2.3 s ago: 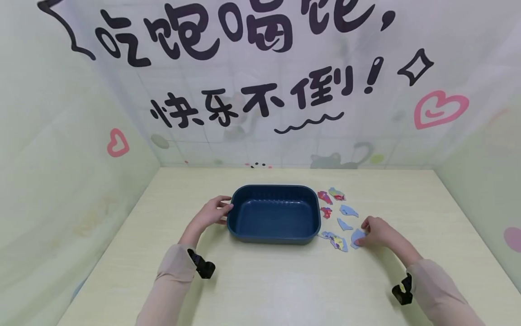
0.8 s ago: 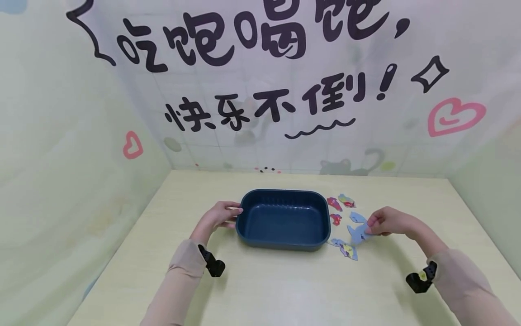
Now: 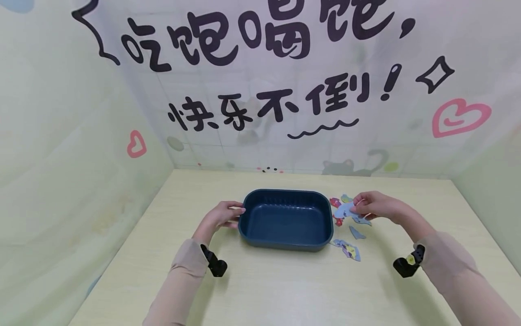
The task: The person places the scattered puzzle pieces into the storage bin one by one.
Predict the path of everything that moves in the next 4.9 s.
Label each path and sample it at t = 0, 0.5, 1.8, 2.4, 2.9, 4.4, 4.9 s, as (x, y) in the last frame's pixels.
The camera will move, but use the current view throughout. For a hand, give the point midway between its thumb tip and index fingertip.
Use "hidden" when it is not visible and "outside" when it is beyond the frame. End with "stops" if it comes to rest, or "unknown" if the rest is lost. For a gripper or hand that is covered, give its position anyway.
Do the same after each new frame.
large light blue puzzle piece: (344, 210) (335, 208) (297, 208) (280, 208) (268, 210) (266, 215) (266, 215)
right hand: (341, 209) (331, 207) (293, 207) (276, 207) (263, 209) (280, 202) (298, 196)

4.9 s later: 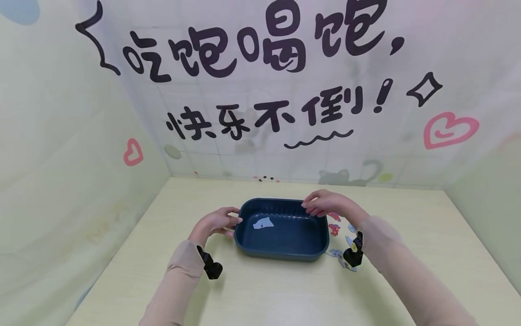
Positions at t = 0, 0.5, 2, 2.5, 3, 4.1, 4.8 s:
smaller light blue puzzle piece: (357, 228) (357, 228) (355, 227) (355, 226) (356, 225) (349, 218) (337, 208)
right hand: (294, 203) (320, 205) (346, 227) (347, 228) (346, 225) (339, 216) (327, 206)

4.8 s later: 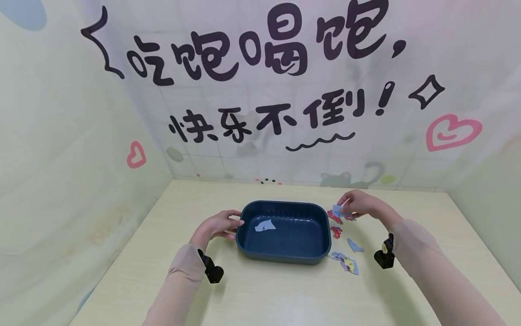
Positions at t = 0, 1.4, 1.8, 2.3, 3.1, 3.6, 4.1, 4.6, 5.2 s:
smaller light blue puzzle piece: (339, 211) (301, 214) (293, 219) (288, 224) stops
right hand: (329, 209) (292, 211) (282, 216) (280, 220) (281, 216) (299, 201) (320, 200) (332, 207) (340, 213)

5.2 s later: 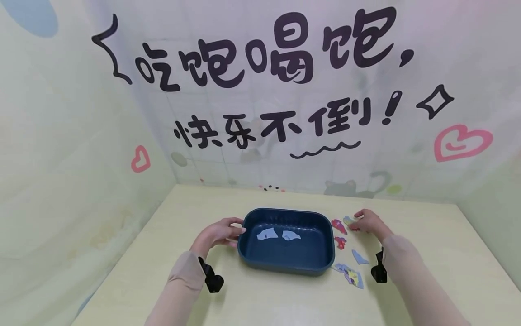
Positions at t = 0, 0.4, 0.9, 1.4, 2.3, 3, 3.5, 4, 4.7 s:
green, yellow and red puzzle piece: (349, 222) (350, 221) (350, 220) (351, 223) (346, 217) (333, 214) (319, 219) (312, 228) (313, 235)
right hand: (345, 222) (344, 225) (343, 223) (343, 223) (336, 218) (323, 214) (311, 218) (304, 227) (305, 231)

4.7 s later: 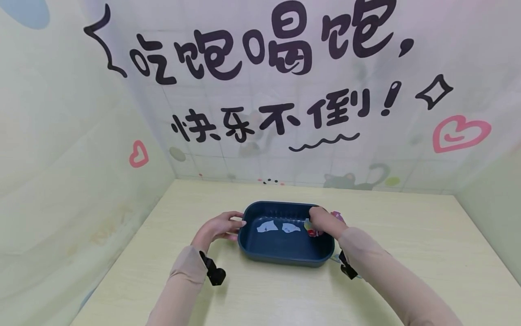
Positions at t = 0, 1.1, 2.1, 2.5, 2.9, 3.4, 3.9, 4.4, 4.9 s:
red and pink puzzle piece: (338, 216) (338, 216) (338, 218) (337, 219) (336, 218) (338, 217) (346, 212) (341, 207) (320, 209)
right hand: (304, 224) (309, 201) (332, 215) (328, 221) (328, 221) (330, 218) (338, 213) (332, 206) (310, 207)

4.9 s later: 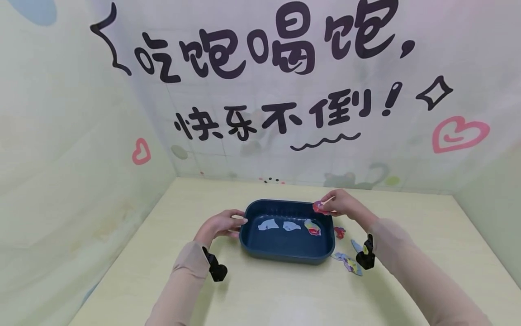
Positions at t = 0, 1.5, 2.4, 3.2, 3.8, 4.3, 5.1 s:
red and pink puzzle piece: (321, 207) (266, 237) stops
small red patterned puzzle piece: (339, 232) (339, 232) (339, 232) (339, 232) (339, 232) (339, 231) (341, 219)
right hand: (311, 205) (257, 230) (277, 217) (320, 208) (339, 228) (331, 233) (331, 225)

